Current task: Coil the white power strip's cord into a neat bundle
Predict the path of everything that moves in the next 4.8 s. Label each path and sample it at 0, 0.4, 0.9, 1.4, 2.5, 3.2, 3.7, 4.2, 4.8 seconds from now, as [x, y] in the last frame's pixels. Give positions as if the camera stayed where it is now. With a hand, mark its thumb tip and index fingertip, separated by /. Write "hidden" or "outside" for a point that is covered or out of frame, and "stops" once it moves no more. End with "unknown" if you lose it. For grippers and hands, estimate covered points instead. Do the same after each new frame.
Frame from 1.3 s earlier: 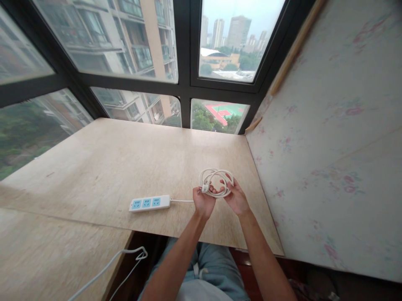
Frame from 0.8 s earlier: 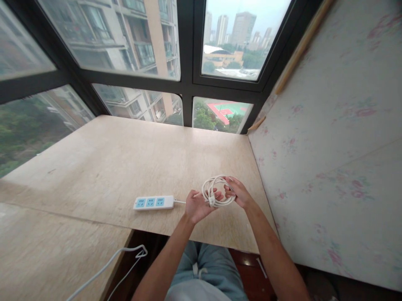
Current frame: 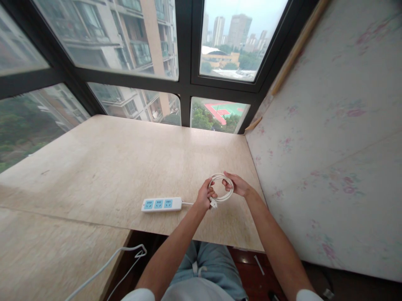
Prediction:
white power strip with cord: [162, 204] [163, 204] [163, 205] [179, 209] [187, 208] stops
left hand: [212, 177]/[213, 183] [202, 178]/[204, 185] [202, 181]/[205, 190] [213, 191]/[216, 191] [209, 185]/[208, 190] [200, 186]/[207, 189] [199, 185]/[210, 190] [208, 188]/[210, 193] [204, 186]/[208, 194]
right hand: [223, 173]/[221, 180] [226, 193]/[221, 190] [223, 192]/[219, 189] [228, 181]/[226, 180] [230, 189]/[227, 190] [233, 210]/[231, 201] [228, 201]/[231, 195] [238, 192]/[237, 188] [252, 191]/[255, 186]

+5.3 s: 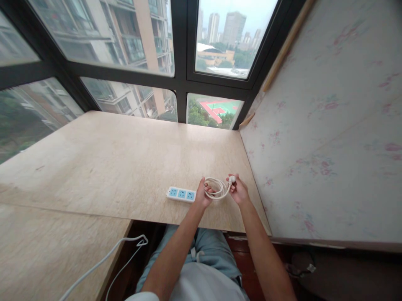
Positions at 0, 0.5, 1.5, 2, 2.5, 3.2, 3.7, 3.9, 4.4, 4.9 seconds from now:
white power strip with cord: [184, 195] [184, 196] [186, 194] [187, 193] [190, 193] [199, 198] [203, 197] [202, 197] [212, 194] [214, 195]
left hand: [204, 178]/[205, 186] [196, 176]/[201, 187] [213, 179]/[214, 186] [209, 173]/[214, 181] [214, 159]/[223, 166] [205, 167]/[213, 174] [215, 166]/[220, 171] [223, 167]/[223, 170] [217, 166]/[222, 171] [219, 162]/[221, 170]
right hand: [235, 173]/[230, 176] [225, 181]/[229, 180] [218, 187]/[214, 183] [232, 184]/[230, 184] [220, 194]/[219, 193] [231, 173]/[229, 176] [225, 174]/[227, 172] [229, 173]/[231, 171] [230, 173]/[230, 168] [229, 174]/[228, 168]

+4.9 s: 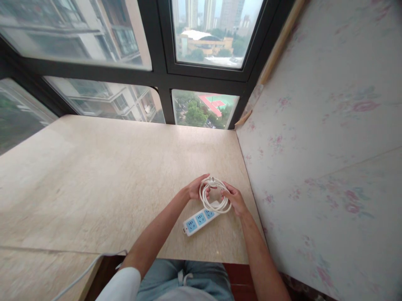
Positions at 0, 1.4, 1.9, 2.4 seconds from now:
white power strip with cord: [202, 218] [229, 189] [239, 163] [237, 161]
right hand: [221, 191]/[219, 182] [226, 190]/[234, 179] [237, 166]/[242, 160] [238, 164]/[239, 157]

